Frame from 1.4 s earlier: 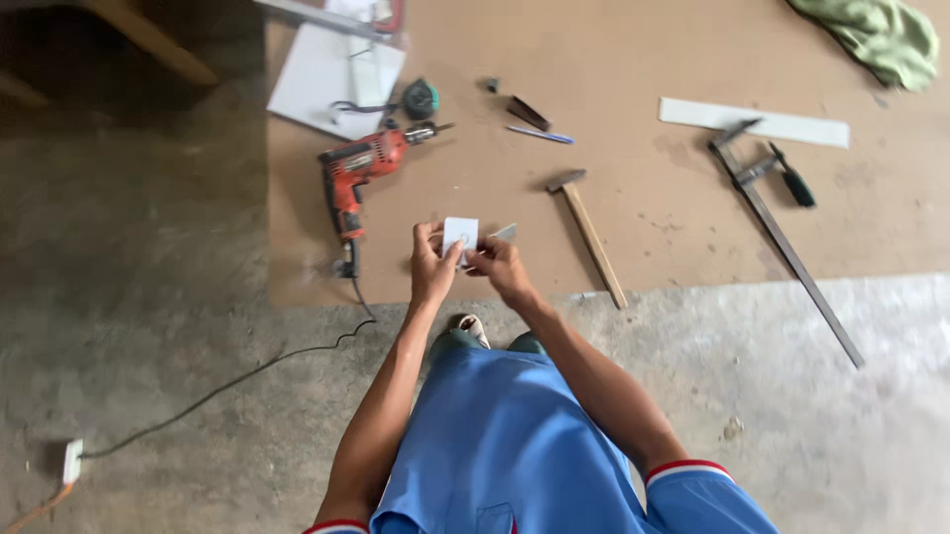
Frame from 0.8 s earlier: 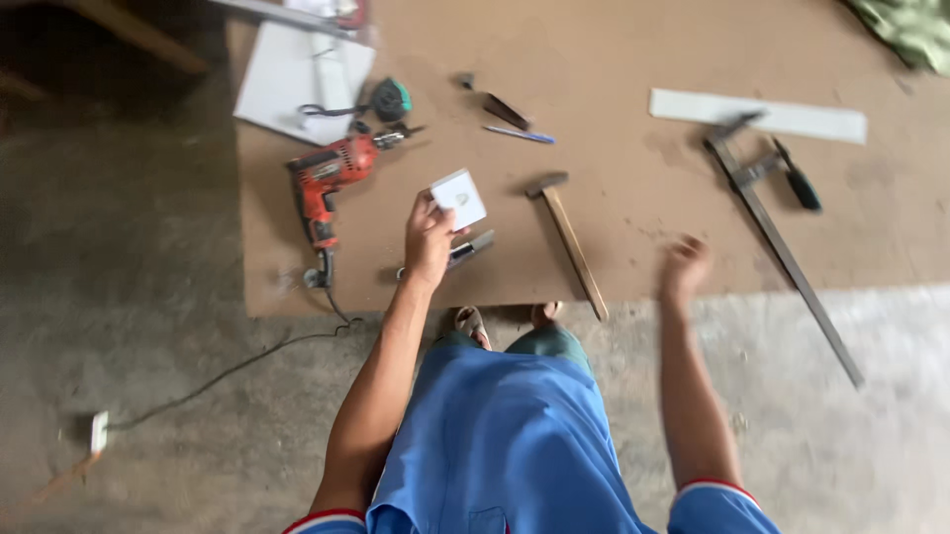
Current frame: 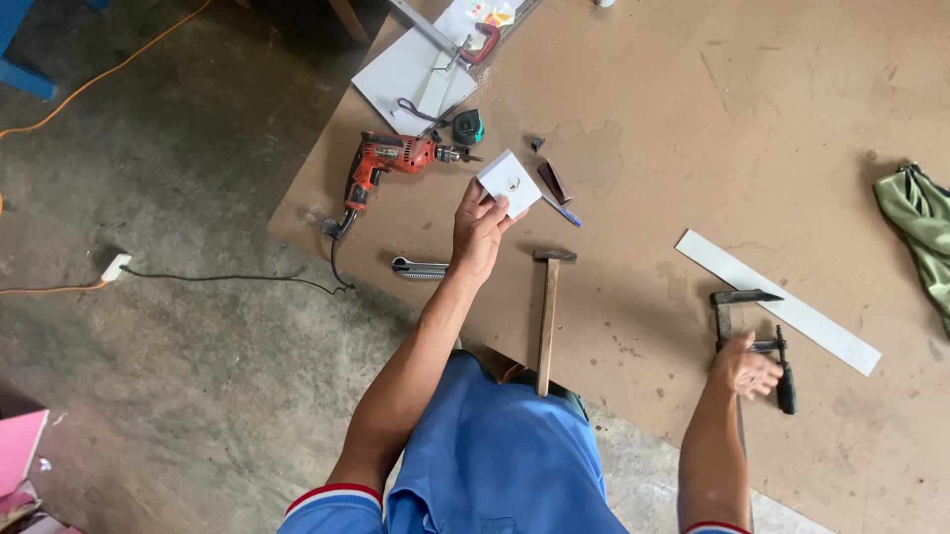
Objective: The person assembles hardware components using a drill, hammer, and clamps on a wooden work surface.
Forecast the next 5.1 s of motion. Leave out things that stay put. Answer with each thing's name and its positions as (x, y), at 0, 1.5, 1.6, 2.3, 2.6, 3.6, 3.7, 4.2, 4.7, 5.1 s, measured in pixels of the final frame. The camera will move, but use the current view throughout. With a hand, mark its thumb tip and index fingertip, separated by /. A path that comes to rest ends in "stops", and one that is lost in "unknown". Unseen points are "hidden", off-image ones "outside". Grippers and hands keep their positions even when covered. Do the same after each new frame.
small white square block: (509, 184) (482, 167) (462, 166) (412, 174) (410, 173) (418, 182) (415, 188) (430, 198) (439, 193) (443, 196)
long metal bar clamp with black handle: (735, 378) (642, 379) (630, 359) (593, 328) (587, 313) (563, 254) (553, 247) (541, 243) (549, 242) (539, 233)
left hand: (506, 200)/(500, 175) (474, 167)/(499, 133) (475, 179)/(487, 141) (462, 208)/(472, 165) (451, 196)/(474, 170) (459, 191)/(466, 179) (450, 196)/(459, 184) (455, 202)/(466, 195) (465, 197)/(472, 192) (465, 198)/(474, 200)
right hand: (756, 328)/(783, 373) (541, 287)/(576, 285) (528, 270)/(567, 258) (501, 260)/(534, 233) (501, 253)/(535, 226) (493, 266)/(516, 255) (488, 264)/(508, 257) (479, 253)/(494, 255) (492, 252)/(500, 252) (481, 247)/(489, 245)

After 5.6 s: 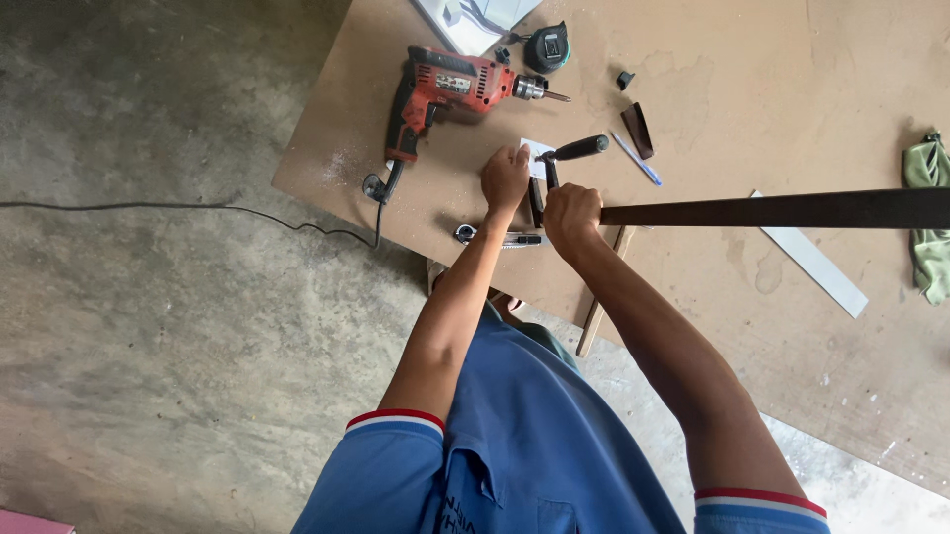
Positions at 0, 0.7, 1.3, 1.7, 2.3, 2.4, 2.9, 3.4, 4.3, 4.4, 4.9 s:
small white square block: (536, 157) (541, 153) (539, 143) (539, 143) (539, 143) (539, 143) (539, 143) (539, 143) (539, 143) (539, 148) (645, 197)
long metal bar clamp with black handle: (661, 214) (660, 234) (665, 228) (657, 233) (656, 235) (655, 238) (647, 250) (645, 250) (660, 213) (667, 223) (683, 80)
left hand: (525, 148)/(519, 164) (524, 154)/(504, 147) (614, 148)/(599, 149) (617, 148)/(590, 160) (608, 149)/(585, 162) (613, 145)/(574, 168) (601, 141)/(563, 178) (604, 146)/(556, 178) (604, 137)/(579, 156) (605, 140)/(580, 161) outside/(597, 65)
right hand: (560, 214)/(565, 215) (550, 217)/(556, 220) (545, 210)/(550, 217) (546, 210)/(549, 220) (549, 209)/(551, 221) (545, 211)/(549, 224) (541, 215)/(534, 224) (540, 214)/(539, 223) (534, 223)/(540, 199) (566, 241)/(563, 229) (626, 165)/(622, 134)

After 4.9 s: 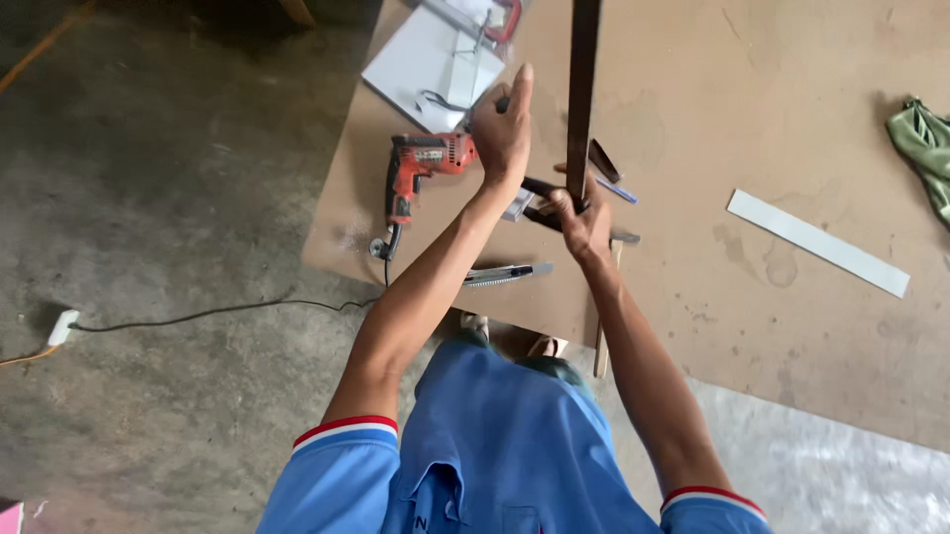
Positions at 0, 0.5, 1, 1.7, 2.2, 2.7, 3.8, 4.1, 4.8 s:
small white square block: (517, 205) (648, 198) (749, 219) (834, 252) (852, 263) (905, 228) (791, 217) outside outside
long metal bar clamp with black handle: (580, 119) (727, 58) (814, 60) (884, 87) (899, 108) (902, 110) (852, 129) (922, 134) outside
left hand: (525, 70)/(508, 124) (682, 24)/(622, 80) (771, 68)/(685, 93) (868, 92)/(748, 102) (893, 118)/(771, 125) (922, 40)/(802, 96) (869, 19)/(791, 67) outside/(885, 153) outside/(927, 85)
right hand: (555, 193)/(557, 171) (638, 146)/(627, 175) (691, 145)/(670, 164) (730, 145)/(702, 166) (738, 156)/(710, 177) (749, 159)/(718, 170) (716, 178)/(697, 186) (755, 191)/(737, 210) (801, 186)/(779, 228)

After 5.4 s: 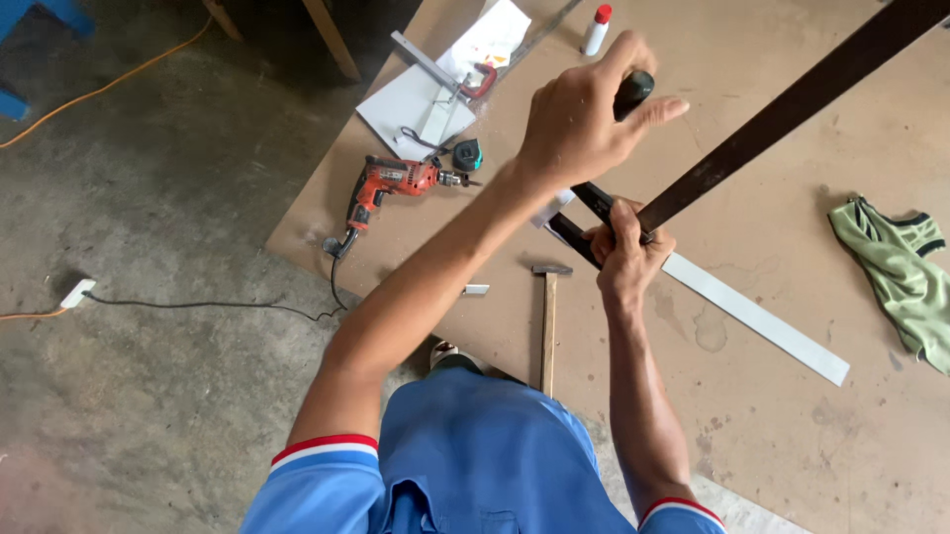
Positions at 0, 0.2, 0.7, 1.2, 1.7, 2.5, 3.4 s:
small white square block: (554, 205) (555, 209) (549, 210) (552, 222) (546, 240) (533, 258) (620, 248)
long metal bar clamp with black handle: (708, 174) (700, 182) (694, 192) (703, 200) (680, 227) (667, 275) (671, 316)
left hand: (682, 109)/(637, 79) (663, 125)/(637, 100) unknown
right hand: (620, 205)/(607, 226) (621, 209)/(608, 226) (622, 213)/(617, 242) (620, 228)/(608, 238) (605, 252)/(592, 260) (596, 280)/(580, 277) (622, 298)/(593, 285)

